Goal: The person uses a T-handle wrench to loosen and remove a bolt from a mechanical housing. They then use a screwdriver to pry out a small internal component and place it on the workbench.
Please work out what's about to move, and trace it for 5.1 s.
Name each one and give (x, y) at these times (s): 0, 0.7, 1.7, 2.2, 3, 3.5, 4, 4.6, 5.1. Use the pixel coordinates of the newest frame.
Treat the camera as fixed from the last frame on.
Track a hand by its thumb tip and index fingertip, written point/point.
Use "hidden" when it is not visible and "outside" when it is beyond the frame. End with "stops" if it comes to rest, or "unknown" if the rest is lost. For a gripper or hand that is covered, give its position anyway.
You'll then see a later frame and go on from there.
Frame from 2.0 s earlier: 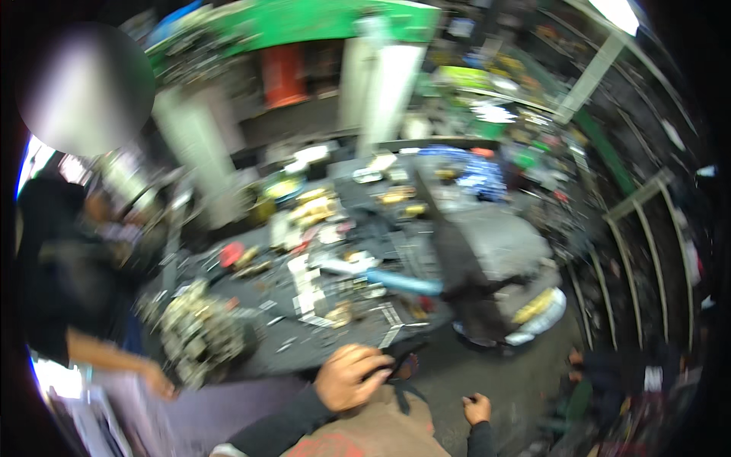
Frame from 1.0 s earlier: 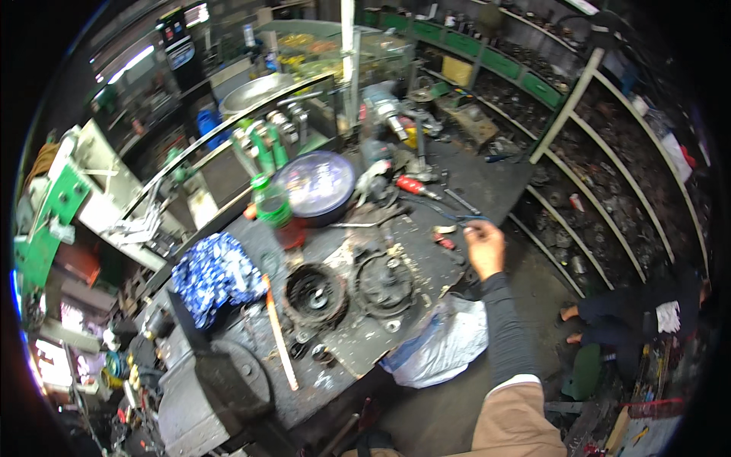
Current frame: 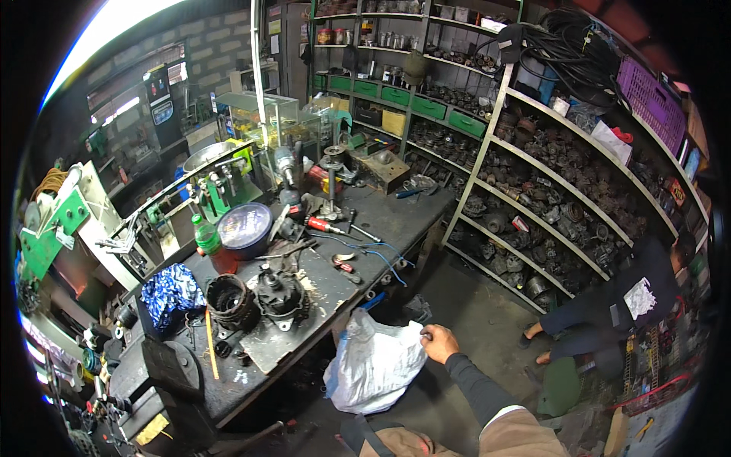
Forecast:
blue-handled screwdriver: (408, 193) (408, 193) (311, 228) outside hidden hidden hidden hidden hidden
left hand: (151, 437)/(149, 434) (406, 449)/(403, 452) outside outside unknown
right hand: (423, 338)/(423, 333) (402, 206)/(398, 197) (306, 197)/(289, 207) (104, 452)/outside unknown

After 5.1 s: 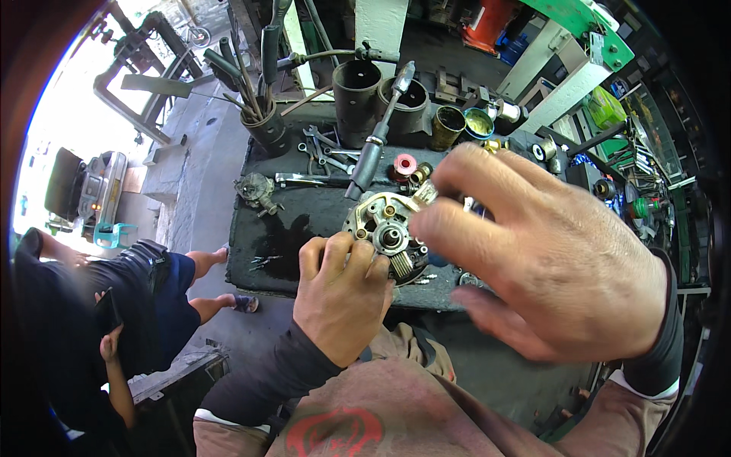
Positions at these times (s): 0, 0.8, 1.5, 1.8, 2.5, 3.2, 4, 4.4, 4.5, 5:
blue-handled screwdriver: (471, 213) (455, 257) (455, 284) (426, 279) (411, 281) (397, 282) (416, 254) (407, 268) (409, 266) (473, 247)
metal alternator housing: (388, 233) (390, 233) (388, 232) (387, 233) (384, 234) (376, 242) (370, 232) (380, 233) (374, 231) (390, 234)
left hand: (384, 285)/(380, 263) (378, 282)/(377, 261) (375, 288)/(381, 263) (375, 285)/(383, 262) (370, 289)/(382, 264) (365, 294)/(376, 272) (361, 288)/(375, 268) (367, 284)/(383, 267) stops
right hand: (470, 273)/(418, 225) (478, 273)/(436, 223) (489, 215)/(448, 250) (434, 226)/(418, 245) (400, 332)/(384, 276) (418, 314)/(392, 255) (403, 321)/(363, 266) (427, 284)/(375, 241) (414, 286)/(375, 242) (557, 155)/(500, 217)

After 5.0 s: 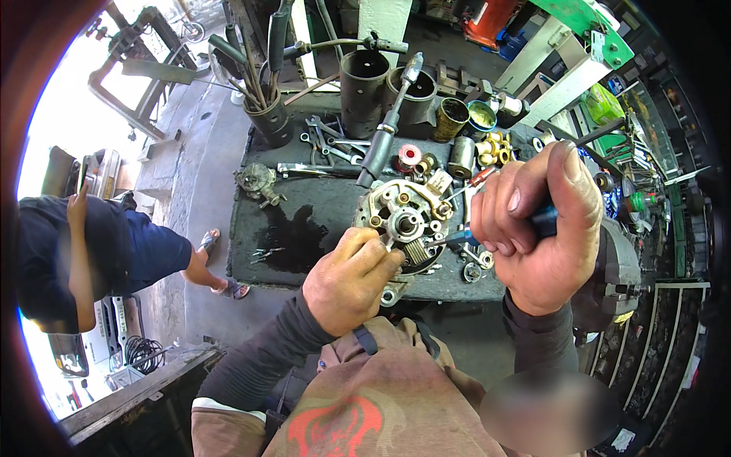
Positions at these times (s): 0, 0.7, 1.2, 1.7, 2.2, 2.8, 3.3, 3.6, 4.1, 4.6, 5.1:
blue-handled screwdriver: (503, 228) (461, 210) (462, 231) (483, 205) (483, 236) (452, 199) (496, 241) (491, 237) (508, 219) (494, 217) (483, 215)
left hand: (382, 276)/(401, 257) (378, 279)/(398, 255) (381, 274)/(400, 255) (378, 277)/(399, 251) (380, 279)/(401, 255) (396, 278)/(403, 255) (412, 272)/(416, 251) (413, 273)/(417, 253) (414, 269)/(420, 246) (441, 258)/(451, 221) (439, 257)/(456, 218)
right hand: (578, 145)/(527, 200) (492, 232)/(470, 188) (488, 242)/(452, 175) (493, 239)/(459, 176) (487, 258)/(458, 220) (482, 249)/(474, 205) (625, 175)/(543, 227) (582, 164)/(519, 209) (519, 229)/(445, 250) (452, 241)/(431, 233) (450, 204)/(459, 181)

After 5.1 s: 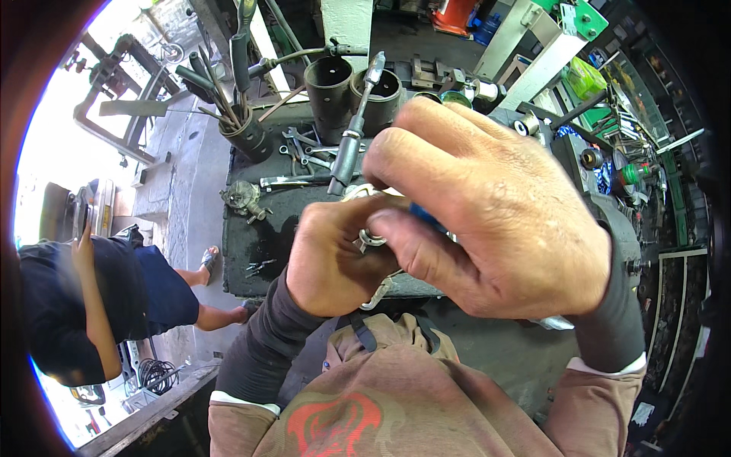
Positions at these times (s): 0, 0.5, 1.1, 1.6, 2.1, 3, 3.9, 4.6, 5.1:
blue-handled screwdriver: (425, 215) hidden hidden hidden hidden hidden hidden (456, 203) (450, 243)
left hand: (405, 258)/(414, 218) (404, 251)/(409, 221) (414, 257)/(414, 222) (409, 266)/(414, 228) (407, 264)/(411, 222) (406, 255)/(403, 217) (421, 250)/(415, 210) (425, 244)/(420, 187) (364, 281)/(362, 268)
right hand: (387, 209)/(396, 183) (435, 258)/(438, 221) (461, 273)/(428, 252) (449, 275)/(419, 256) (421, 273)/(418, 234) (448, 265)/(429, 240) (455, 258)/(428, 227) (427, 248)/(413, 174) (424, 247)/(420, 230)

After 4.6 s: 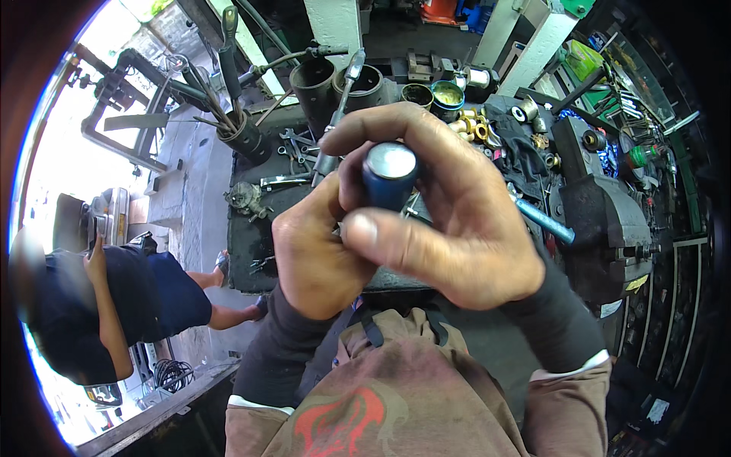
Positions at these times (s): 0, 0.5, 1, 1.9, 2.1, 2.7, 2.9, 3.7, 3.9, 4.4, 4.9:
blue-handled screwdriver: (388, 177) (433, 230) (424, 236) (417, 239) (422, 242) (421, 236) (424, 246) (452, 249) (467, 265) (496, 278) (475, 288)
small finned voltage regulator: hidden (371, 241) (368, 242) (366, 242) (368, 243) (367, 241) (369, 248) (384, 274) (405, 287) (447, 289) (442, 285)
left hand: (395, 229)/(382, 172) (348, 270)/(343, 257) (342, 270)/(344, 243) (340, 270)/(344, 242) (340, 270)/(346, 245) (345, 263)/(347, 244) (345, 272)/(347, 251) (345, 299)/(354, 273) (364, 312)/(378, 287) (415, 312)/(427, 295) (391, 319)/(374, 311)
right hand: (359, 223)/(343, 154) (406, 235)/(402, 218) (392, 234)/(395, 221) (392, 231)/(396, 219) (394, 235)/(399, 225) (393, 232)/(396, 223) (395, 237)/(399, 228) (416, 251)/(408, 240) (438, 265)/(424, 255) (481, 279)/(460, 270) (451, 282)/(449, 276)

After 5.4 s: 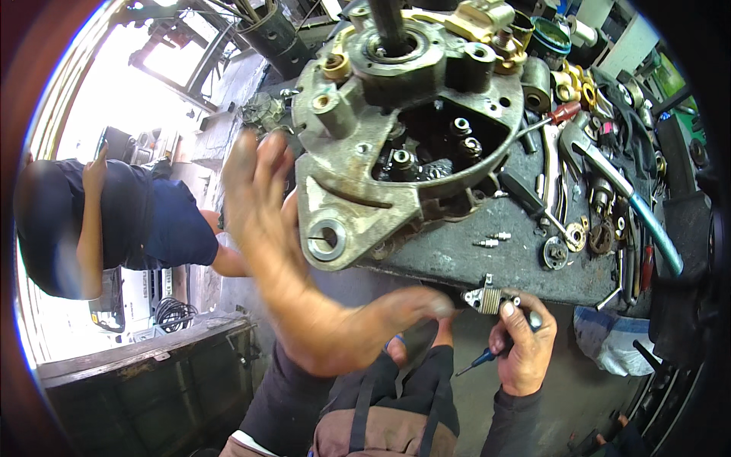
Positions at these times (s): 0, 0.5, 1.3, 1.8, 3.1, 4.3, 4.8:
blue-handled screwdriver: (493, 351) (495, 356) (557, 271) hidden (557, 256) (563, 274) (579, 269)
small finned voltage regulator: (490, 300) (483, 309) (503, 265) hidden hidden (511, 265) (523, 265)
metal alternator housing: (402, 128) (403, 95) (412, 65) (418, 62) (425, 142) (396, 216) (385, 231)
left hand: (449, 305)/(239, 156) (493, 187)/(310, 37) (475, 86)/(333, 11) (475, 74)/(356, 6) (424, 147)/(327, 79) (382, 242)/(290, 171) (489, 294)/(481, 278)
right hand: (509, 305)/(504, 296) (499, 312)/(497, 302) (518, 264)/(517, 259) unknown

